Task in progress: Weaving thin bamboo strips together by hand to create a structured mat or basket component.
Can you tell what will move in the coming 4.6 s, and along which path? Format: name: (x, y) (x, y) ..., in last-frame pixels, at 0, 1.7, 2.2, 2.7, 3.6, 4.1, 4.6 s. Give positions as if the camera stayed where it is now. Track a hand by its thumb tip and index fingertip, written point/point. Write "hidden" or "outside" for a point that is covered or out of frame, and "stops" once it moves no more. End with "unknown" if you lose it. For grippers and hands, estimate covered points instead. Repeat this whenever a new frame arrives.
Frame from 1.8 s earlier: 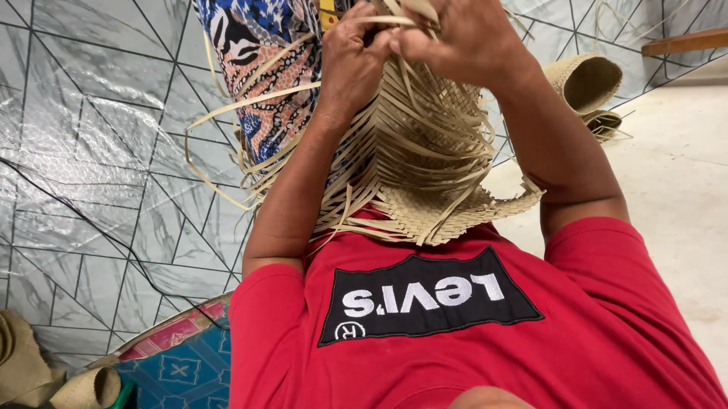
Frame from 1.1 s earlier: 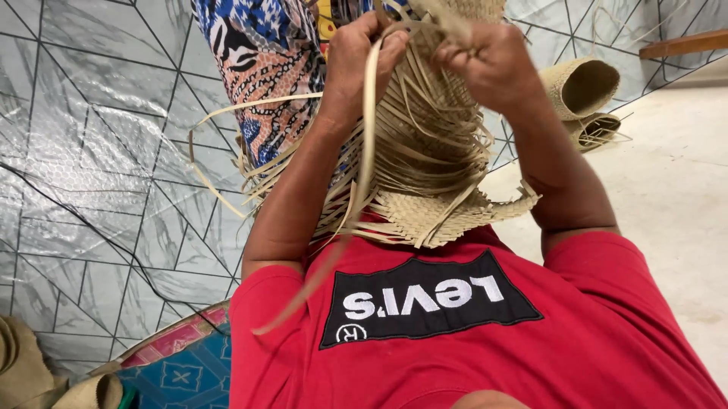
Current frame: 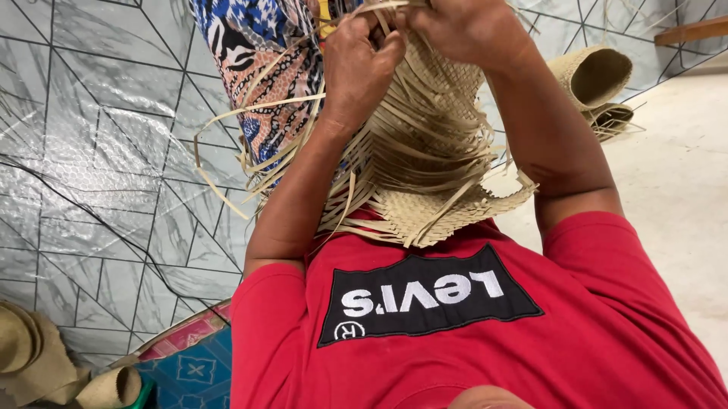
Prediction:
left hand: (397, 30)/(394, 38) (402, 29)/(397, 26) (405, 26)/(399, 27) (396, 10)/(386, 0) outside unknown

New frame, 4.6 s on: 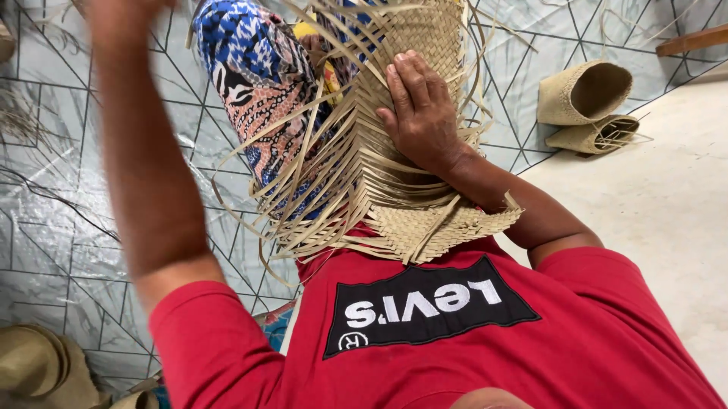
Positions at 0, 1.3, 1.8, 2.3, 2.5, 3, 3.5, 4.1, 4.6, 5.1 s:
partly woven bamboo strip mat: (404, 145) (409, 144) (406, 139) (401, 139) (402, 139) (394, 145) (398, 144) (413, 165) (423, 132) (409, 142)
right hand: (375, 106)/(388, 67) (553, 60)/(554, 57) outside (397, 16)/(394, 15) (386, 30)/(378, 35) (380, 43)/(372, 32) (380, 49)/(382, 44) (341, 126)/(356, 123) (347, 176)/(328, 156) (420, 4)/(422, 10)

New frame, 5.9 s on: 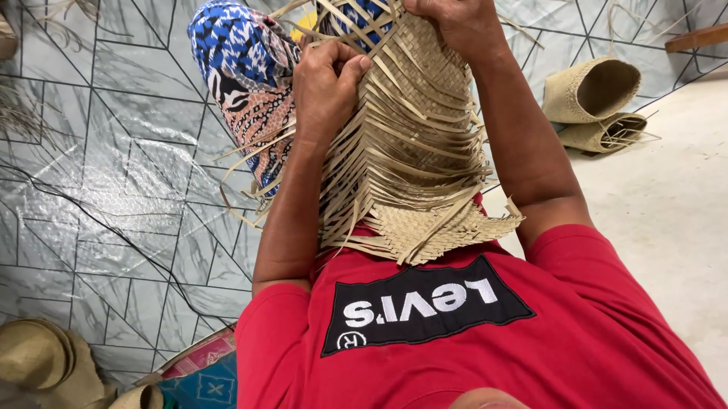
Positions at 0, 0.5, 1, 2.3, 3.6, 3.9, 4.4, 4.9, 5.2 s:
partly woven bamboo strip mat: (412, 139) (407, 139) (405, 144) (411, 141) (402, 148) (400, 147) (393, 151) (397, 146) (394, 151)
left hand: (365, 60)/(355, 68) (364, 63)/(361, 63) (360, 62)/(361, 65) (361, 61)/(365, 57) (363, 48)/(360, 54) (365, 59)/(363, 62) (360, 61)/(358, 63) (351, 60)/(355, 60) (348, 51)/(350, 57)
right hand: (414, 1)/(418, 2) (417, 4)/(415, 6) (388, 54)/(388, 54) (368, 70)/(389, 71) (365, 68)/(361, 47) (377, 50)/(369, 49) (358, 58)/(364, 58) (339, 28)/(344, 35) (356, 69)/(365, 67)

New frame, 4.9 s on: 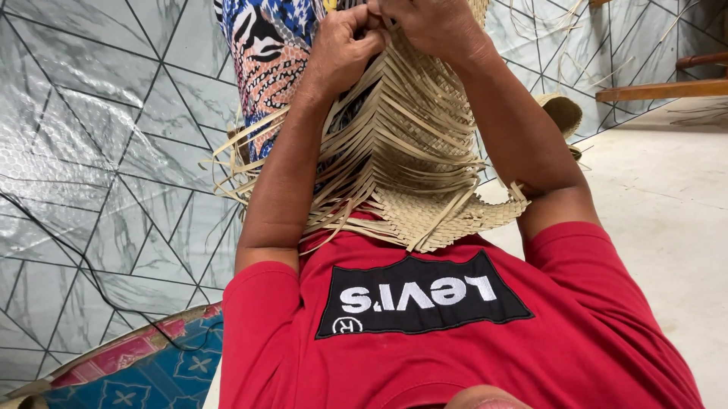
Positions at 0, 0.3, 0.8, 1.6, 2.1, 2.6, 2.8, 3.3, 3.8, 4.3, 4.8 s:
left hand: (383, 38)/(387, 38) (381, 29)/(382, 36) (384, 25)/(379, 32) (391, 40)/(390, 42) (395, 42)/(385, 44) (391, 50)/(383, 53) (394, 47)/(386, 52) (386, 34)/(383, 38) (398, 34)/(396, 40) (399, 41)/(392, 36) (393, 39)/(387, 50)
right hand: (380, 3)/(383, 12) (396, 43)/(408, 42) (454, 70)/(467, 64) (425, 34)/(423, 48) (407, 11)/(397, 9) (396, 15)/(403, 10) (386, 14)/(396, 16) (404, 52)/(418, 49) (435, 42)/(429, 46) (439, 2)/(439, 12) (403, 19)/(402, 15)

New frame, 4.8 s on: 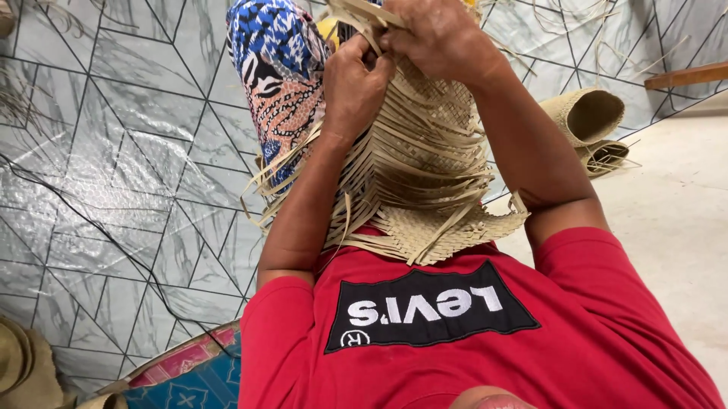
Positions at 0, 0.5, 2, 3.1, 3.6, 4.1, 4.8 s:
partly woven bamboo strip mat: (421, 145) (413, 150) (414, 147) (409, 155) (407, 143) (406, 143) (414, 138)
left hand: (387, 55)/(383, 66) (383, 51)/(380, 48) (381, 42)/(373, 47) (386, 34)/(377, 31) unknown
right hand: (390, 37)/(389, 33) (399, 81)/(397, 66) (412, 23)/(396, 20) (386, 99)/(400, 60) (385, 107)/(406, 54) (383, 103)/(406, 53) (468, 85)/(461, 102)

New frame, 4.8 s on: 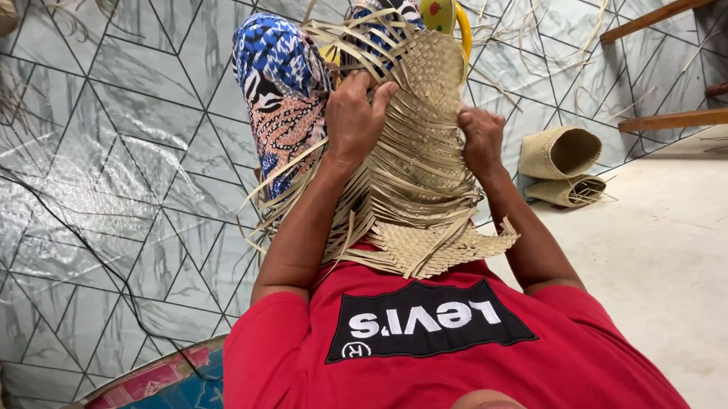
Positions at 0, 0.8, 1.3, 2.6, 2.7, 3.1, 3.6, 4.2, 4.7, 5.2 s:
partly woven bamboo strip mat: (414, 159) (412, 167) (416, 169) (423, 167) (423, 169) (421, 175) (417, 175) (412, 168) (418, 161) (418, 163)
left hand: (393, 85)/(374, 92) (393, 93)/(377, 100) (386, 93)/(361, 55) (403, 71)/(394, 77) (403, 64)/(395, 71) (403, 32)/(372, 57) unknown
right hand: (466, 114)/(457, 129) (420, 93)/(416, 90) (408, 58)/(402, 57) (420, 74)/(422, 68) (423, 71)/(423, 65) (413, 79)/(417, 76) (414, 76)/(409, 78) (399, 77)/(398, 70) (417, 54)/(431, 23) (427, 54)/(432, 27)

